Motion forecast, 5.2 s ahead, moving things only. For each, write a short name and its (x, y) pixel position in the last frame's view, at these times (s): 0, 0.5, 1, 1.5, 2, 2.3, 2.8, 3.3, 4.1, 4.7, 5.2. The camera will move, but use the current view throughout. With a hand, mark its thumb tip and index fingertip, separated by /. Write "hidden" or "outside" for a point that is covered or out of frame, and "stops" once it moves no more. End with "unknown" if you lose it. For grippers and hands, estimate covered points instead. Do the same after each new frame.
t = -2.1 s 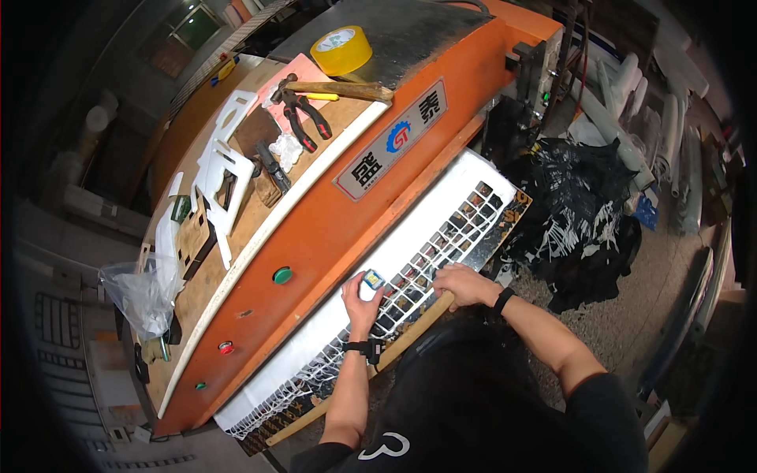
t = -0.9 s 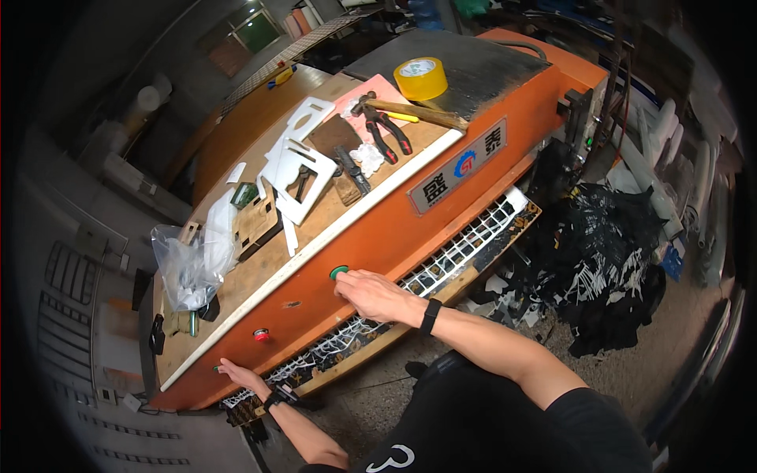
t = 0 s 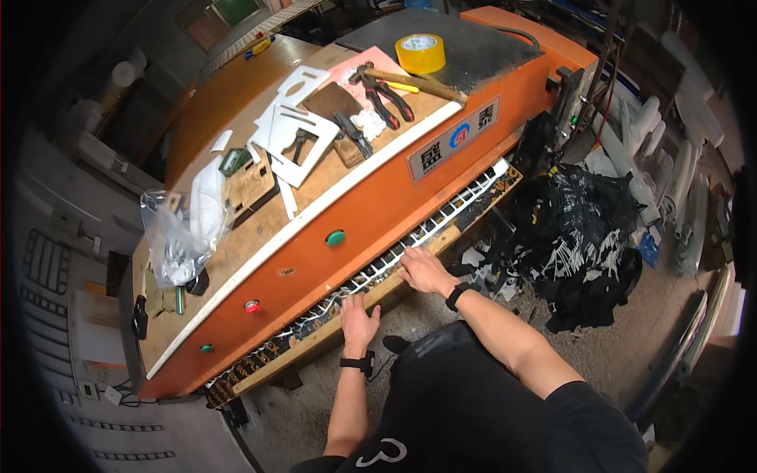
small blue and yellow cutting die: hidden hidden (402, 252) (395, 265) (393, 268) (392, 263) (388, 256) hidden hidden hidden (395, 252)
white sheet with cut-out grid: (371, 273) (372, 278) (379, 284) (390, 290) (390, 290) (390, 282) (369, 287) (338, 298) (338, 298) (357, 292) (356, 295)
black sliding board with wooden handle: (376, 287) (377, 303) (384, 318) (389, 330) (404, 321) (401, 317) (377, 313) (341, 318) (341, 318) (359, 324) (321, 357)
left hand: (378, 308)/(363, 293) (390, 310)/(379, 304) (397, 280)/(387, 268) (403, 279)/(382, 258) (399, 278)/(385, 261) (397, 276)/(382, 260) (375, 297)/(357, 281) (221, 347)/(212, 352) (390, 325)/(354, 302) (376, 311)/(362, 312) (384, 276)/(375, 262)
right hand: (402, 273)/(404, 266) (411, 277)/(415, 275) (406, 247)/(413, 246) (400, 261)/(406, 262) (452, 312)/(450, 294) (448, 308)/(447, 290) (423, 301)/(427, 282) (335, 258)/(337, 256) (414, 289)/(405, 269) (414, 296)/(414, 276) (406, 253)/(412, 250)

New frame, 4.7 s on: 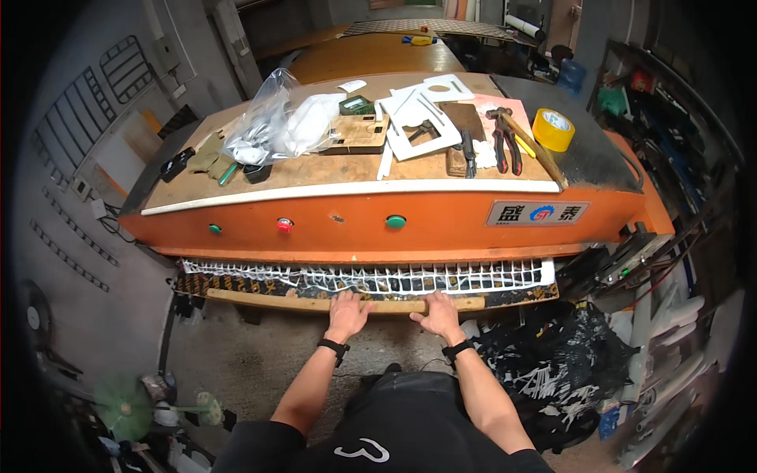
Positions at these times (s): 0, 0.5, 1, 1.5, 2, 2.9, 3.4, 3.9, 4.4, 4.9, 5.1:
small blue and yellow cutting die: hidden (421, 270) (425, 277) (405, 286) (403, 288) (404, 270) stops
white sheet with cut-out grid: (369, 279) (364, 282) (375, 292) (375, 292) (375, 292) (376, 282) (342, 274) (342, 274) (342, 274) (355, 280) (357, 281)
black sliding board with wooden handle: (364, 298) (318, 299) (318, 299) (318, 299) (318, 299) (365, 308) (320, 289) (320, 289) (323, 296) (339, 312) (341, 318)
left hand: (372, 306)/(359, 299) (400, 283)/(401, 267) (400, 290)/(401, 275) (404, 302)/(403, 274) (401, 304)/(402, 283) (374, 296)/(366, 272) (236, 233)/(215, 226) (338, 312)/(319, 283) (330, 305)/(322, 287) (363, 289)/(358, 273) (371, 295)/(372, 281)
right hand: (411, 316)/(422, 300) (430, 278)/(436, 280) (434, 276)/(432, 283) (416, 286)/(423, 291) (431, 326)/(442, 332) (433, 305)/(439, 310) (390, 241)/(390, 235) (410, 307)/(415, 283) (401, 313)/(420, 289) (415, 290)/(423, 292) (417, 278)/(423, 281)

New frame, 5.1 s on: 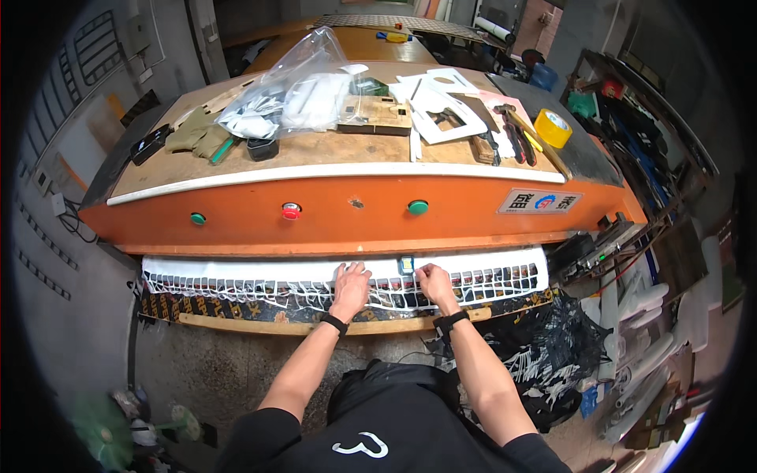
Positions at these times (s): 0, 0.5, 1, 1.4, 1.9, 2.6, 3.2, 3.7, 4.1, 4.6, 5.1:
small blue and yellow cutting die: (406, 265) (408, 275) (393, 291) (393, 291) (391, 286) (392, 265) stops
white sheet with cut-out grid: (355, 276) (369, 288) (369, 288) (369, 288) (369, 288) (367, 278) (355, 268) (355, 268) (355, 268) (355, 273) (353, 279)
black sliding board with wooden handle: (349, 317) (352, 336) (352, 336) (364, 342) (369, 336) (364, 313) (349, 287) (349, 287) (349, 287) (353, 301) (360, 315)
left hand: (369, 290)/(369, 275) (368, 300)/(369, 290) (392, 306)/(391, 281) (391, 306)/(391, 284) (391, 302)/(390, 278) (320, 279)/(309, 265) (235, 241)/(208, 231) (267, 264)/(246, 252) (331, 310)/(315, 286) (330, 303)/(317, 295) (356, 291)/(353, 273)
right hand: (416, 270)/(420, 273) (417, 275)/(416, 282) (416, 298)/(423, 302) (427, 332)/(438, 335) (429, 324)/(438, 328) (421, 300)/(429, 301) (408, 244)/(411, 235) (409, 267)/(418, 254) (415, 297)/(428, 277) (412, 310)/(431, 290) (406, 271)/(411, 274)

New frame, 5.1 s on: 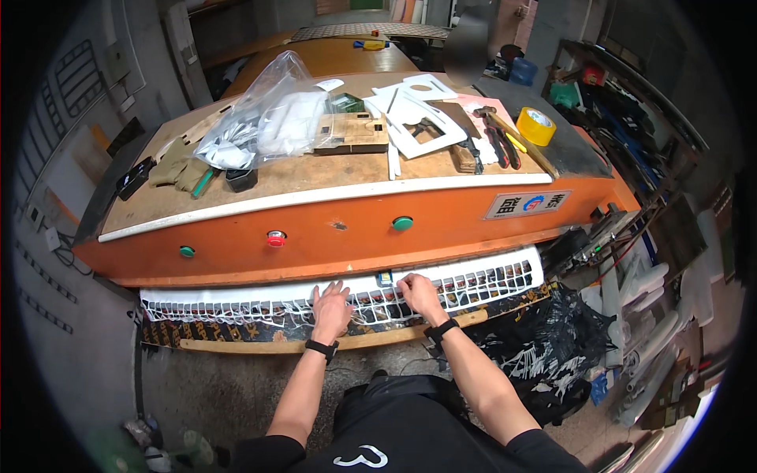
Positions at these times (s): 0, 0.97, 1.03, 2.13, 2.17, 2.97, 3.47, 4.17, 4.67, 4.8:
small blue and yellow cutting die: (384, 279) (373, 300) (373, 301) (372, 278) (372, 278) (372, 278) (372, 278) (372, 278) (374, 290) (374, 295)
black sliding board with wooden handle: (345, 332) (345, 332) (345, 332) (356, 328) (356, 328) (338, 303) (338, 303) (351, 325) (355, 346) (355, 346)
left hand: (351, 306)/(347, 288) (377, 318)/(370, 289) (376, 318)/(370, 292) (360, 303)/(347, 277) (356, 303)/(342, 277) (248, 288)/(231, 276) (325, 321)/(307, 298) (336, 317)/(327, 312) (361, 308)/(354, 298) (360, 313)/(355, 303)
right hand: (399, 282)/(404, 285) (401, 305)/(408, 309) (411, 315)/(420, 319) (425, 306)/(433, 311) (424, 305)/(432, 310) (399, 273)/(400, 265) (402, 314)/(413, 286) (404, 316)/(416, 311) (380, 294)/(385, 290) (380, 293)/(382, 285)

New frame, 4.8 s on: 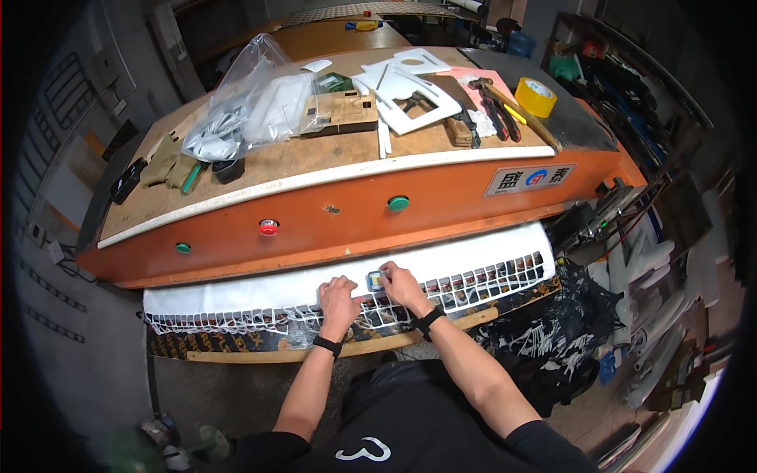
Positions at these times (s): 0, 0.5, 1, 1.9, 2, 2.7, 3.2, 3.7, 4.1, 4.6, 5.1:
small blue and yellow cutting die: (375, 280) (365, 295) (364, 298) (365, 278) stops
white sheet with cut-out grid: (351, 286) (355, 292) (355, 292) (370, 283) (369, 280) (353, 272) (353, 272) (355, 274) (368, 278) (383, 284) (383, 284)
black sliding board with wooden handle: (351, 336) (351, 336) (351, 336) (368, 326) (366, 322) (354, 297) (354, 297) (355, 301) (368, 310) (384, 335) (384, 335)
left hand: (362, 299)/(356, 289) (364, 313)/(355, 294) (368, 314)/(360, 292) (358, 299)/(340, 268) (345, 295)/(327, 267) (210, 256)/(189, 253) (332, 308)/(314, 289) (330, 307)/(317, 301) (360, 310)/(354, 309) (369, 316)/(366, 319) (366, 322)/(366, 325)
right hand: (381, 277)/(384, 269) (372, 291)/(372, 284) (419, 319)/(423, 313) (440, 300)/(447, 298) (438, 294)/(444, 293) (400, 224)/(401, 222) (409, 297)/(413, 268) (404, 307)/(415, 280) (472, 271)/(476, 265) (532, 244)/(530, 238) (529, 255)/(529, 249)

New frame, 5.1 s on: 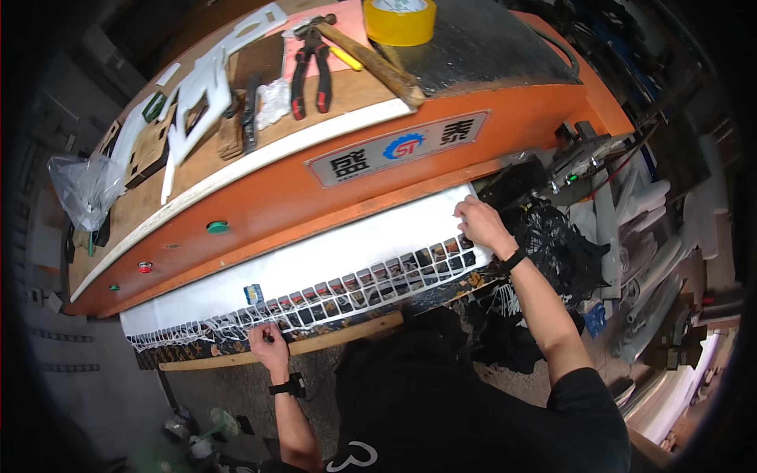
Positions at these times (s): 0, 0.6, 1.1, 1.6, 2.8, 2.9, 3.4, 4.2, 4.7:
small white cut-out piece: hidden (459, 245) (378, 311) (330, 324) (286, 321) (288, 320) (292, 315) stops
small stack of white cut-out pieces: hidden hidden hidden hidden (439, 225) (439, 226) (430, 233) (425, 227) (417, 234)
left hand: (270, 325)/(270, 328) (319, 317)/(314, 314) (383, 293)/(398, 293) (330, 305)/(342, 301) (290, 306)/(293, 310) (291, 306)/(294, 310) (295, 304)/(297, 305) stops
right hand: (461, 226)/(461, 218) (462, 248)/(466, 244) (413, 274)/(412, 263) (452, 228)/(450, 219) (443, 232)/(438, 219) (442, 231)/(439, 219) (430, 241)/(428, 228) (428, 237)/(423, 221) (418, 245)/(412, 229)

